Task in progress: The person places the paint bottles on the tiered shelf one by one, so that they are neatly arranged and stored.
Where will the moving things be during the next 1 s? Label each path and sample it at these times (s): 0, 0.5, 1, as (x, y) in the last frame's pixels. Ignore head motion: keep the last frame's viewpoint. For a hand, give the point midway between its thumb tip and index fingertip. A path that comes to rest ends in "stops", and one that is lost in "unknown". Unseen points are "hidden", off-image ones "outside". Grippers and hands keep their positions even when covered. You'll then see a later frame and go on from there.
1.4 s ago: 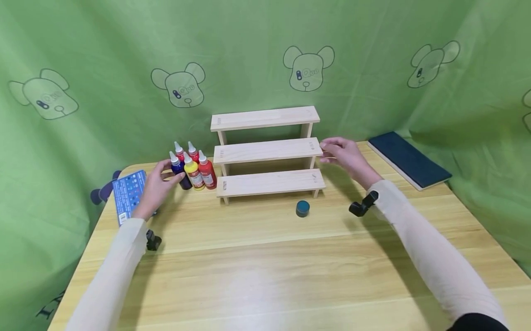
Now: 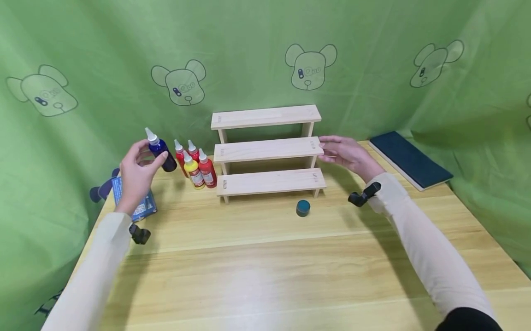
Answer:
dark blue paint bottle: (162, 153) (177, 125) (197, 105)
left hand: (175, 146) (190, 118) (213, 98)

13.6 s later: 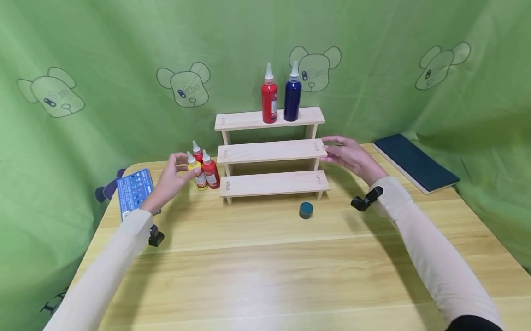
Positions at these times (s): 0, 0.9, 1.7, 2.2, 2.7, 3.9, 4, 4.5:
yellow paint bottle: (197, 173) (195, 174) (176, 142) (183, 120) (205, 103) (247, 100) stops
left hand: (207, 163) (210, 170) (191, 139) (198, 114) (219, 97) (260, 94) stops

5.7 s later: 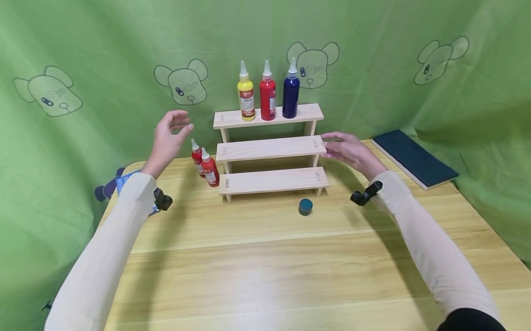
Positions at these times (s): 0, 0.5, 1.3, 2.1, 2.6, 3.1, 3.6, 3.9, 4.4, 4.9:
orange-red paint bottle: (210, 170) (210, 170) (210, 170) (210, 170) (210, 173) (201, 161) (216, 142) (239, 132) (267, 132) (289, 127)
left hand: (204, 120) (194, 138) (202, 159) (223, 169) (225, 171) (217, 158) (231, 138) (253, 128) (280, 125) (301, 123)

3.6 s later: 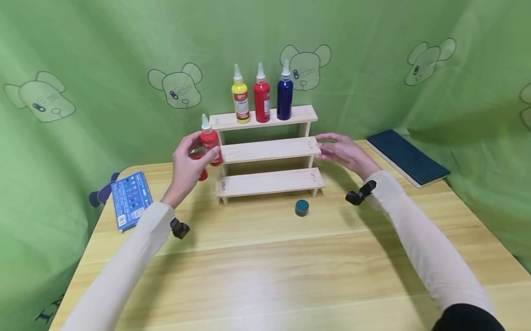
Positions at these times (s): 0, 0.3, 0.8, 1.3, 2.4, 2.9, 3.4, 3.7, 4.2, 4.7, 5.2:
orange-red paint bottle: (212, 144) (234, 135) (261, 133) (284, 129) (290, 129) stops
red paint bottle: (201, 172) (201, 172) (201, 172) (201, 172) (201, 172) (201, 172) (201, 172) (201, 172) (201, 172) (201, 172) (192, 162)
left hand: (226, 140) (248, 130) (275, 127) (296, 124) (299, 127) (275, 132) (225, 143) (205, 150) (189, 159) (197, 160) (210, 159)

